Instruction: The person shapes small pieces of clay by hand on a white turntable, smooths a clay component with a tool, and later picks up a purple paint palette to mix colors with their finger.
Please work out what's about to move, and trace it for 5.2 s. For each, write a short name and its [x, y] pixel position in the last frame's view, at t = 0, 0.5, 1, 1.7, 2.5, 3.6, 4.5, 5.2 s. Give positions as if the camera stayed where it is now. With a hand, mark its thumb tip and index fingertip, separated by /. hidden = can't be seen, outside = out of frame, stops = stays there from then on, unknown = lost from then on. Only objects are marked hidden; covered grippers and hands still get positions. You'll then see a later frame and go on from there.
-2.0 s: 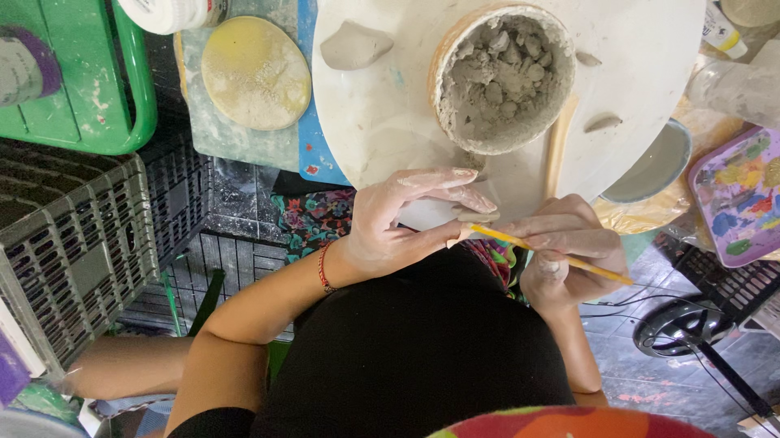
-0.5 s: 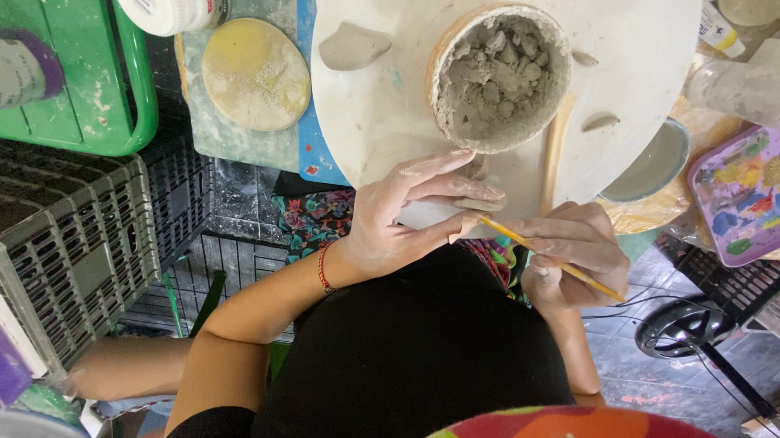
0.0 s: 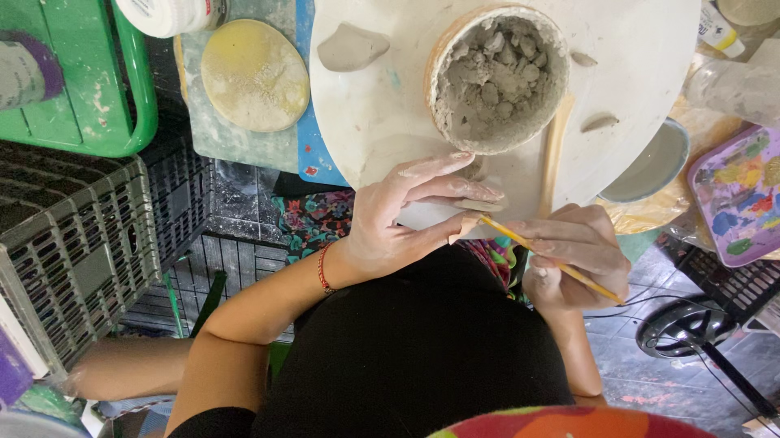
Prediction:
yellow paintbrush: [548, 258] [553, 262] [555, 251] [546, 248] [555, 246] [560, 257] [547, 251] [563, 251]
left hand: [474, 224]/[465, 150] [474, 223]/[463, 153] [473, 221]/[463, 155] [471, 216]/[460, 156] [470, 217]/[464, 155] [468, 216]/[460, 159] [472, 222]/[457, 135] [474, 223]/[450, 132]
right hand: [536, 260]/[543, 243] [538, 258]/[550, 247] [538, 246]/[557, 236] [532, 243]/[557, 233] [538, 240]/[559, 231] [542, 248]/[561, 239] [524, 236]/[546, 235] [539, 239]/[555, 235]

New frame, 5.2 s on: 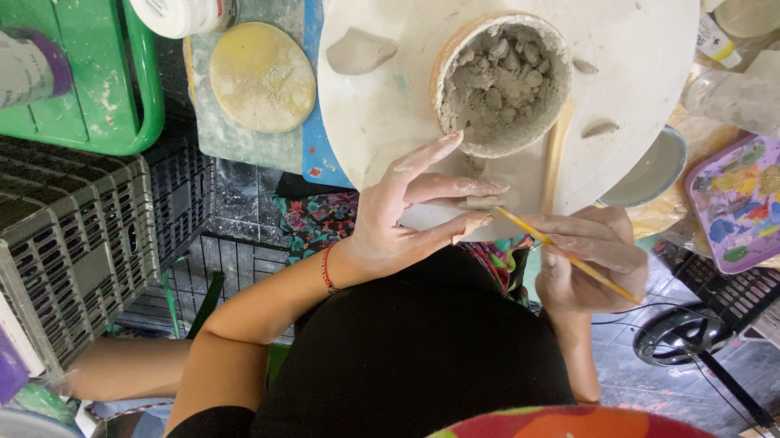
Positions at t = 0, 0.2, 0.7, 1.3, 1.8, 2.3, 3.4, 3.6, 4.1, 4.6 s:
yellow paintbrush: [565, 253] [585, 257] [595, 259] [585, 266] [610, 259] [595, 282] [562, 269] [562, 264] [564, 259] [560, 257]
small flat grey clay piece: [484, 202] [483, 202] [483, 212] [485, 210] [495, 230] [493, 234] [492, 232] [490, 232] [494, 229] [493, 226]
left hand: [477, 224]/[454, 134] [480, 223]/[454, 135] [471, 220]/[463, 150] [482, 232]/[471, 147] [466, 237]/[476, 160] [472, 237]/[485, 161] [472, 229]/[499, 154] [473, 225]/[497, 160] [473, 224]/[502, 162] [473, 221]/[499, 167]
right hand: [542, 240]/[557, 237] [572, 251]/[594, 241] [600, 270]/[606, 244] [589, 273]/[601, 250] [623, 268]/[628, 252] [602, 287]/[612, 271] [562, 276]/[578, 261] [561, 273]/[576, 256] [562, 268]/[575, 249] [552, 263]/[573, 248]

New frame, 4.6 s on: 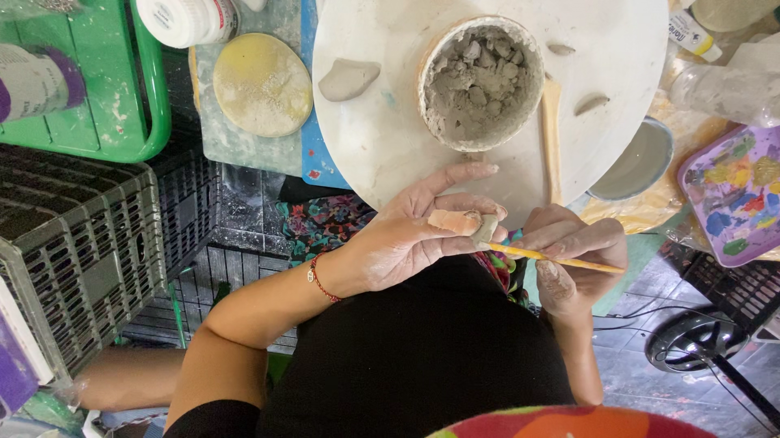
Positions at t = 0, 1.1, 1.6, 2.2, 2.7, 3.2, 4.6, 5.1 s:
right hand: [543, 262]/[564, 248] [536, 256]/[561, 248] [536, 262]/[562, 251] [552, 266]/[566, 250] [569, 252]/[572, 240] [551, 258]/[565, 244] [539, 261]/[556, 245] [555, 250]/[570, 234]

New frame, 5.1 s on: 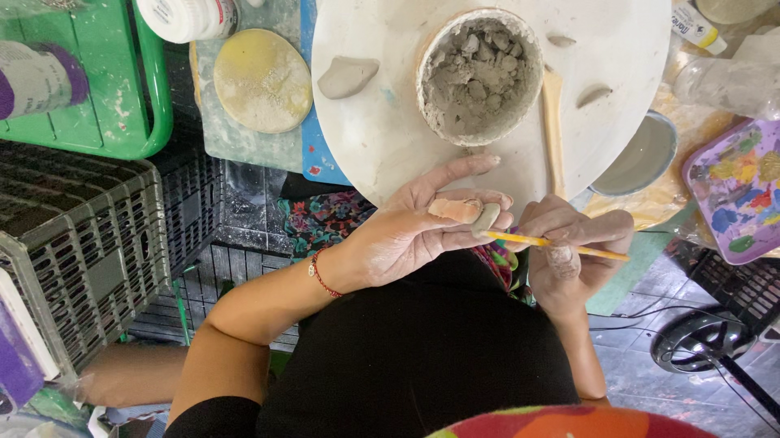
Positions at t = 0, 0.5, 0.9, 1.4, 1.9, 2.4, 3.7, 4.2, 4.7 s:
yellow paintbrush: [555, 245] [572, 255] [568, 247] [574, 243] [578, 249] [606, 243] [543, 276] [541, 272] [536, 267]
small flat grey clay piece: [486, 219] [487, 231] [490, 235] [490, 234] [489, 235] [490, 231] [491, 213] stops
left hand: [461, 214]/[491, 160] [467, 224]/[495, 168] [473, 229]/[494, 169] [472, 227]/[493, 170] [472, 230]/[493, 172] [473, 225]/[491, 168] stops
right hand: [557, 248]/[572, 233] [587, 258]/[591, 243] [576, 250]/[582, 241] [580, 246]/[593, 233] [583, 248]/[592, 238] [618, 243]/[624, 231] [527, 276]/[550, 280] [528, 274]/[551, 277] [518, 267]/[537, 264]

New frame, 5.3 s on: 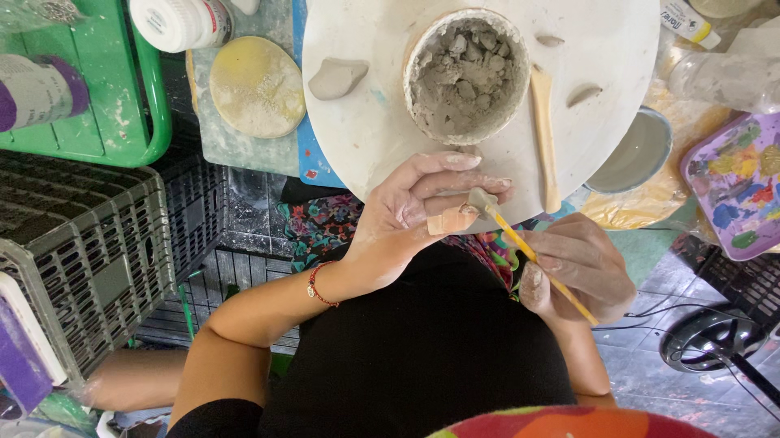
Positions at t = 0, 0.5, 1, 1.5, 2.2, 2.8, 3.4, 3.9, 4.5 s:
yellow paintbrush: [540, 263] [552, 266] [543, 258] [545, 255] [588, 244] [588, 246] [594, 239] [585, 252] [564, 257]
right hand: [525, 261]/[540, 257] [538, 262]/[555, 261] [528, 252]/[549, 252] [529, 246]/[549, 247] [531, 269]/[536, 246] [518, 271]/[532, 245] [534, 266]/[532, 239] [582, 263]/[596, 249] [564, 261]/[590, 246]

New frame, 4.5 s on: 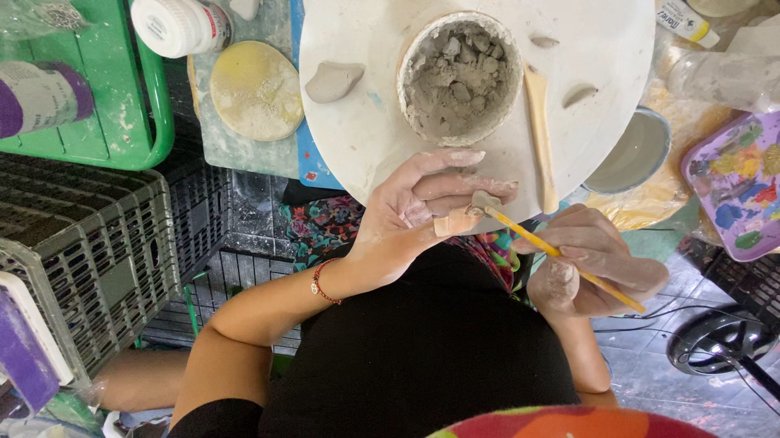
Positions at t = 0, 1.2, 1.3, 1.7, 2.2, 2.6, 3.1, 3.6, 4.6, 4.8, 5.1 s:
yellow paintbrush: [562, 257] [561, 254] [568, 257] [551, 252] [577, 259] [570, 260] [563, 268] [559, 294] [554, 299] [556, 288] [581, 300]
small flat grey clay piece: [486, 202] [482, 200] [484, 200] [483, 202] [485, 202] [485, 208] [489, 220] [478, 231] [479, 228] [482, 228] [482, 222]
left hand: [465, 219]/[476, 159] [463, 217]/[471, 157] [466, 216]/[467, 161] [465, 220]/[469, 164] [466, 221]/[471, 157] [464, 216]/[477, 158] [469, 225]/[495, 166] [462, 229]/[502, 175] [465, 219]/[501, 166] [468, 221]/[503, 165] [466, 216]/[501, 157]
right hand: [561, 261]/[588, 245] [564, 261]/[589, 248] [570, 262]/[596, 250] [552, 260]/[578, 243] [583, 260]/[610, 251] [581, 267]/[607, 249] [547, 263]/[598, 257] [542, 296]/[586, 290] [536, 308]/[565, 289] [534, 289]/[567, 277] [577, 304]/[613, 295]

